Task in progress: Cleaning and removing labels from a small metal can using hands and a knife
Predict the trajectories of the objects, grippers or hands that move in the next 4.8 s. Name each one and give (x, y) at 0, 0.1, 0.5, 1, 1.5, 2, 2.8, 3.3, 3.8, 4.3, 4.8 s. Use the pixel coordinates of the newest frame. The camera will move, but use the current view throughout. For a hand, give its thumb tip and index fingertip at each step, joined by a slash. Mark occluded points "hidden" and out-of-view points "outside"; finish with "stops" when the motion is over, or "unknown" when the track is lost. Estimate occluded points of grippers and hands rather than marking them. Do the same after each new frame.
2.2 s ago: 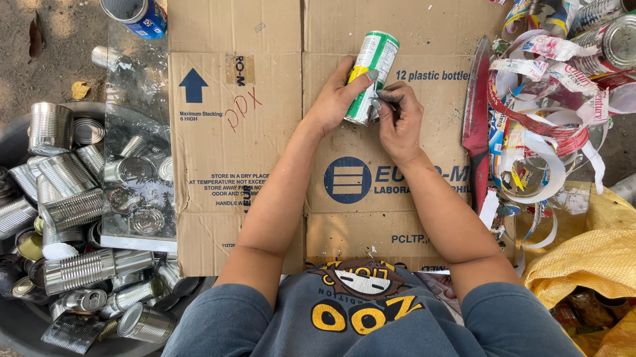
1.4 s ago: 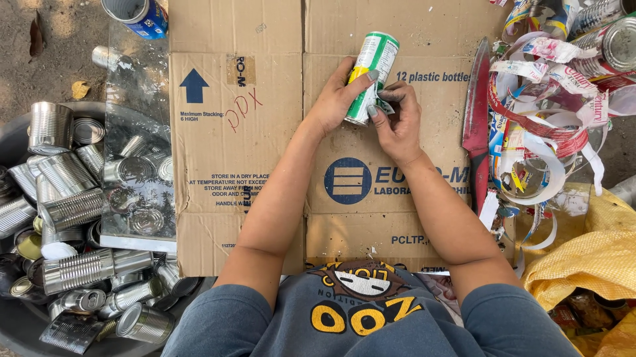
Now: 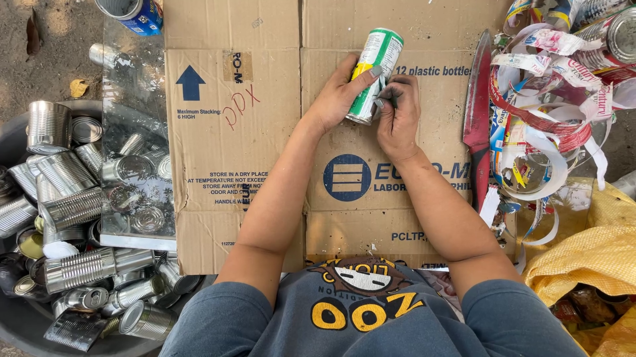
left hand: (374, 74)/(372, 65) (375, 76)/(375, 64) (372, 73)/(373, 64) (372, 73)/(372, 65) (365, 69)/(367, 58) (374, 80)/(364, 57) (369, 78)/(361, 55) (368, 77)/(362, 54) (365, 76)/(362, 54) (366, 77)/(364, 56) (367, 78)/(369, 59)
right hand: (381, 99)/(383, 91) (383, 95)/(385, 91) (377, 100)/(381, 94) (383, 95)/(387, 92) (390, 97)/(399, 79) (380, 91)/(382, 96) (381, 91)/(382, 99) (380, 89)/(381, 100) (375, 95)/(383, 89) (379, 89)/(379, 99) (385, 89)/(383, 100)

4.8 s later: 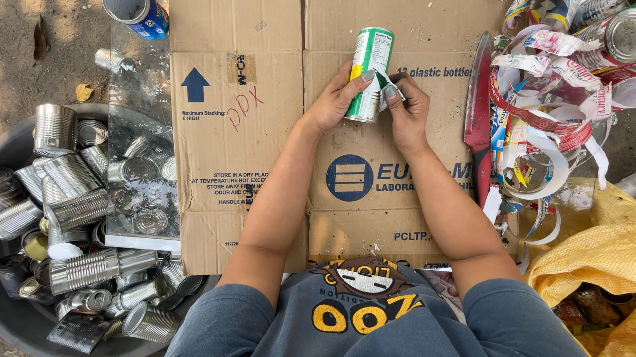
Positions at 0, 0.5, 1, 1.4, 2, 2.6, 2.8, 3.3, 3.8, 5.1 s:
small metal can with green and white label: (369, 74) (370, 78) (369, 74) (377, 75) (376, 80) (375, 83) (376, 84) (376, 81) (374, 89) (371, 98)
left hand: (368, 79)/(369, 61) (372, 85)/(370, 61) (367, 80)/(376, 67) (381, 96)/(374, 64) (376, 92)/(381, 71) (375, 86)/(384, 73) (375, 87)/(383, 74) (377, 92)/(375, 58) (377, 97)/(380, 72) (382, 83)/(379, 69)
right hand: (385, 90)/(383, 101) (391, 90)/(391, 103) (382, 96)/(391, 80) (389, 94)/(391, 91) (403, 87)/(399, 83) (392, 92)/(387, 81) (396, 91)/(390, 80) (406, 91)/(403, 78) (389, 95)/(404, 75) (394, 87)/(393, 94)

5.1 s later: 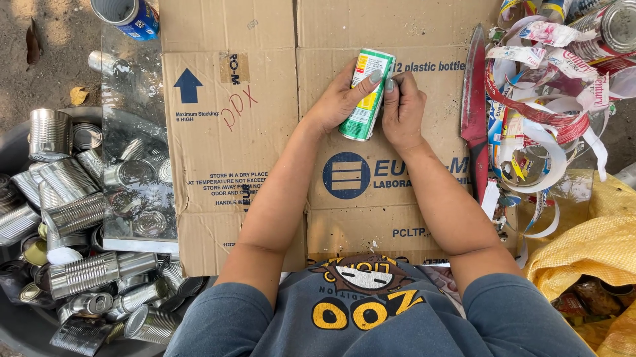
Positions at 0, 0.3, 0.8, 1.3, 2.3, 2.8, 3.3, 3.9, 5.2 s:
small metal can with green and white label: (366, 94) (368, 95) (370, 97) (369, 96) (367, 96) (364, 96) (363, 96) (357, 85) (356, 89)
left hand: (376, 79)/(374, 65) (376, 78)/(375, 67) (372, 77)/(371, 65) (368, 76)/(374, 69) (368, 79)/(376, 78) (370, 78)/(375, 77) (370, 78)/(374, 77) (351, 62)/(365, 67) (357, 63)/(367, 78)
right hand: (389, 82)/(388, 90) (396, 86)/(390, 93) (401, 82)/(394, 91) (398, 81)/(393, 89) (388, 86)/(402, 66) (387, 84)/(398, 69) (386, 86)/(390, 80) (370, 100)/(370, 84) (369, 100)/(367, 96)

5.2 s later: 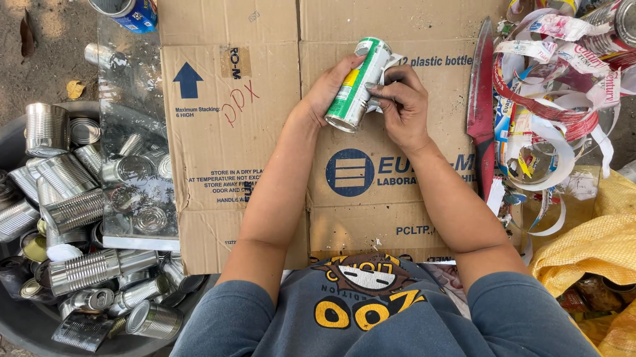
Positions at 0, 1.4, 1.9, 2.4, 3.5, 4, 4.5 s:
small metal can with green and white label: (358, 84) (354, 78) (348, 76) (348, 79) (356, 84) (349, 70) (347, 77)
red kitchen knife: (481, 110) (482, 106) (474, 118) (372, 117) (389, 93) (455, 83) (459, 83)
left hand: (359, 58)/(369, 74) (344, 53)/(364, 59) (336, 50)/(359, 54) (336, 50)/(355, 52) (345, 56)/(365, 67) (339, 50)/(359, 53) (345, 50)/(353, 42)
right hand: (371, 96)/(369, 92) (459, 129)/(475, 111) (470, 148)/(484, 132) (398, 137)/(393, 120) (403, 111)/(400, 94) (424, 90)/(445, 62) (363, 89)/(364, 87)

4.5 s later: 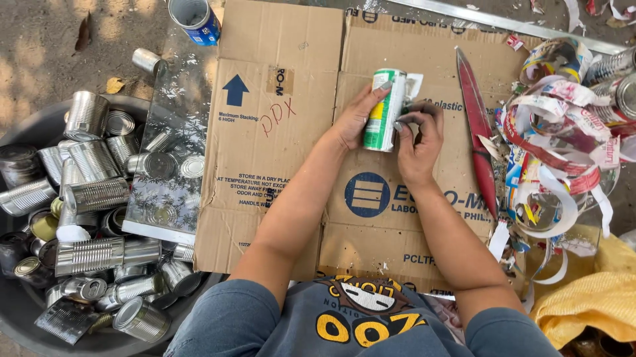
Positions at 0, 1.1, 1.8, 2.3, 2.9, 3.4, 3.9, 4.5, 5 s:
small metal can with green and white label: (384, 110) (386, 110) (387, 112) (388, 112) (394, 114) stops
left hand: (384, 88)/(390, 83) (384, 89)/(390, 85) (387, 91)/(392, 88) (387, 89)/(393, 100) (407, 104)/(406, 97) (407, 98)/(402, 98) (408, 96)/(404, 100) stops
right hand: (400, 122)/(399, 121) (402, 128)/(403, 122) (401, 123)/(407, 123) (399, 125)/(413, 118) (410, 125)/(426, 113) (413, 120)/(422, 117) (411, 119)/(422, 115) (412, 116)/(426, 107) (405, 117)/(427, 108)

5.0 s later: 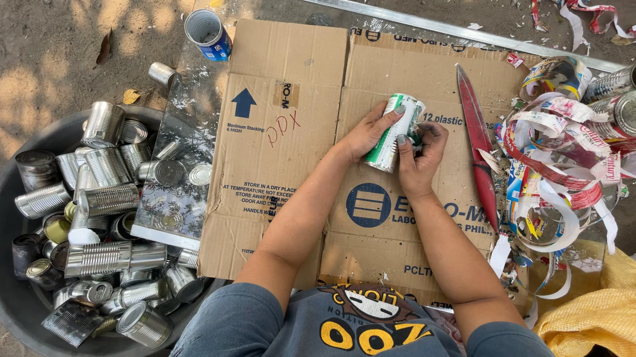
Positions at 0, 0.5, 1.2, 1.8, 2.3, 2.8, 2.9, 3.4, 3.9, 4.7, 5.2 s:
left hand: (404, 109)/(401, 118) (405, 110)/(400, 120) (403, 107)/(401, 118) (402, 103)/(401, 117) (398, 101)/(401, 113) (400, 105)/(405, 114) (402, 105)/(407, 112) (397, 101)/(403, 107) (390, 101)/(395, 114) (394, 104)/(396, 113) (398, 105)/(399, 117)
right hand: (402, 133)/(423, 125) (412, 131)/(422, 127) (408, 132)/(421, 127) (408, 131)/(423, 125) (406, 128)/(426, 120) (411, 129)/(428, 122) (413, 129)/(429, 122) (400, 132)/(405, 133) (393, 142)/(396, 129) (399, 136)/(402, 140) (399, 135)/(403, 139)

